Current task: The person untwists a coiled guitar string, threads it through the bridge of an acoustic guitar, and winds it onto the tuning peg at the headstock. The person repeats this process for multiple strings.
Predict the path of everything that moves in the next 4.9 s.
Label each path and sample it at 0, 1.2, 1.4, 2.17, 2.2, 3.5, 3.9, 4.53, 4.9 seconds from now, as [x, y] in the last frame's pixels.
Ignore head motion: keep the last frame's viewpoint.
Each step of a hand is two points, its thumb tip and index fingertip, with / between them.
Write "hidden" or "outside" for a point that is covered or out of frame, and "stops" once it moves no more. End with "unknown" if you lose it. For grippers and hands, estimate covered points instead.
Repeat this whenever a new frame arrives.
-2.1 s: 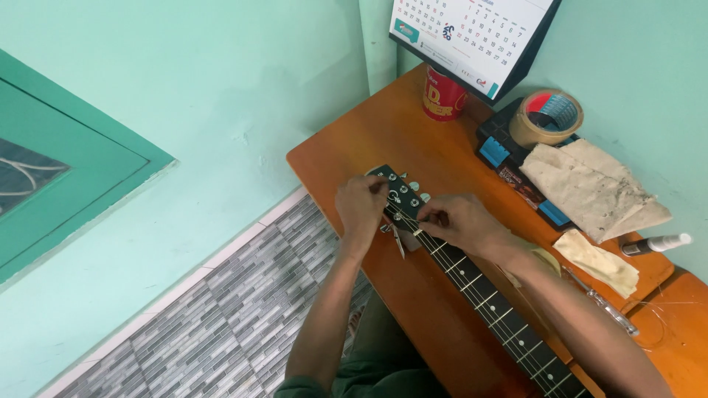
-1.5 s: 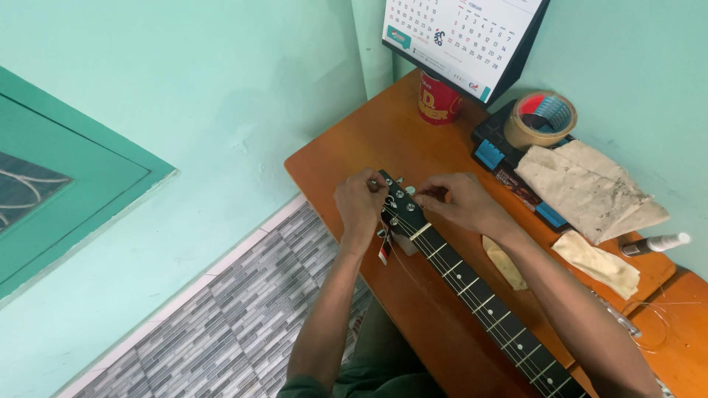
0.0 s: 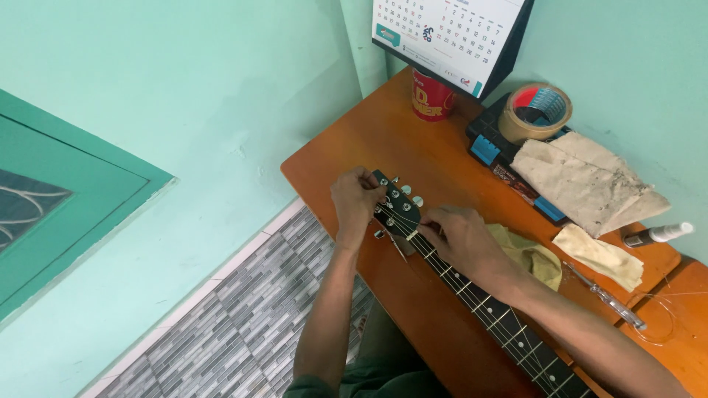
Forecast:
left hand: [382, 189]/[378, 187] [388, 179]/[384, 179] [377, 186]/[377, 179] [374, 196]/[392, 191] [374, 195]/[391, 190] [383, 178]/[387, 175] [380, 178]/[386, 175] stops
right hand: [420, 229]/[421, 228] [416, 226]/[425, 230] [418, 230]/[426, 236] [416, 229]/[424, 239] [416, 229]/[424, 238] [415, 232]/[422, 237] [418, 234]/[424, 235] [429, 243]/[431, 233] [408, 174]/[407, 171]

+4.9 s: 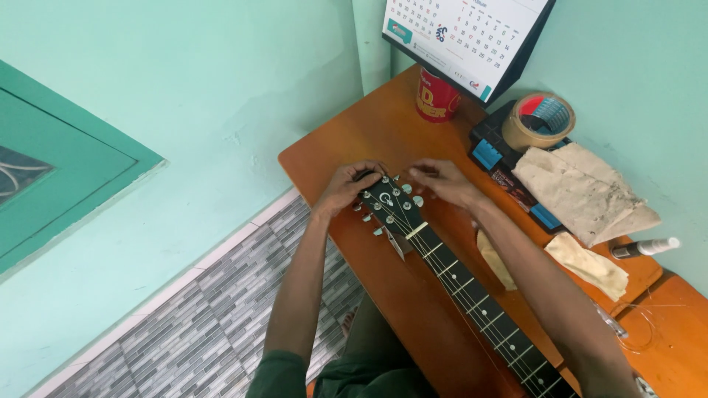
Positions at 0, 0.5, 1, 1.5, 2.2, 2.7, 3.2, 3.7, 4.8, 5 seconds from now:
left hand: [382, 178]/[384, 175] [382, 174]/[383, 173] [384, 173]/[385, 172] [385, 173]/[386, 170] [385, 173]/[386, 171] [385, 173]/[385, 171] [385, 174]/[386, 170] [389, 173]/[389, 168] [388, 169]/[388, 159] [370, 171]/[372, 161]
right hand: [410, 173]/[409, 171] [394, 185]/[391, 177] [399, 167]/[400, 176] [393, 181]/[394, 174] [391, 170]/[396, 182] [395, 180]/[396, 175] [392, 178]/[392, 176] [394, 171]/[398, 180] [389, 176]/[396, 187] [390, 176]/[397, 188]

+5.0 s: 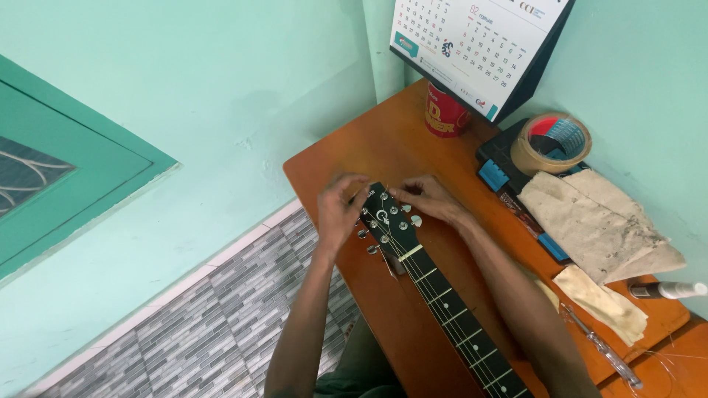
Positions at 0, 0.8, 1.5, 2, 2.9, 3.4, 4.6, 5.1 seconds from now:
left hand: [369, 188]/[370, 178] [380, 220]/[383, 212] [384, 213]/[383, 208] [381, 217]/[378, 209] [376, 223]/[377, 213] [375, 226]/[384, 212] [374, 238]/[398, 224] [367, 238]/[396, 225]

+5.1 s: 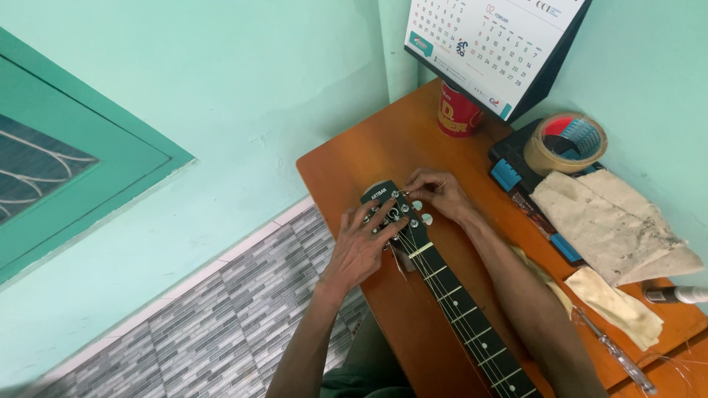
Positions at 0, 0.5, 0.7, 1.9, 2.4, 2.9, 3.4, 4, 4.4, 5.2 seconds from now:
right hand: [406, 196]/[405, 192] [402, 199]/[403, 195] [407, 194]/[406, 196] [412, 188]/[404, 190] [409, 191]/[406, 197] [405, 185]/[405, 199] [405, 197]/[403, 193] [405, 191]/[408, 197] [413, 178]/[410, 196] [414, 182]/[407, 193]

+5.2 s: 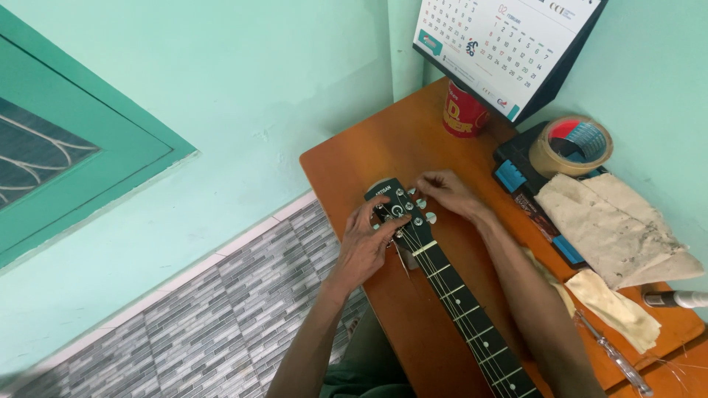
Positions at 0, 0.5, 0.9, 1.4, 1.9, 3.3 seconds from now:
left hand: [390, 231]/[410, 219] [391, 230]/[410, 219] [391, 231]/[410, 220] [422, 261]/[412, 220] [434, 257]/[412, 219] [438, 258]/[411, 218]
right hand: [418, 180]/[412, 191] [413, 188]/[411, 196] [421, 176]/[411, 189] [408, 195]/[408, 190] [408, 197]/[407, 189] [416, 176]/[405, 191]

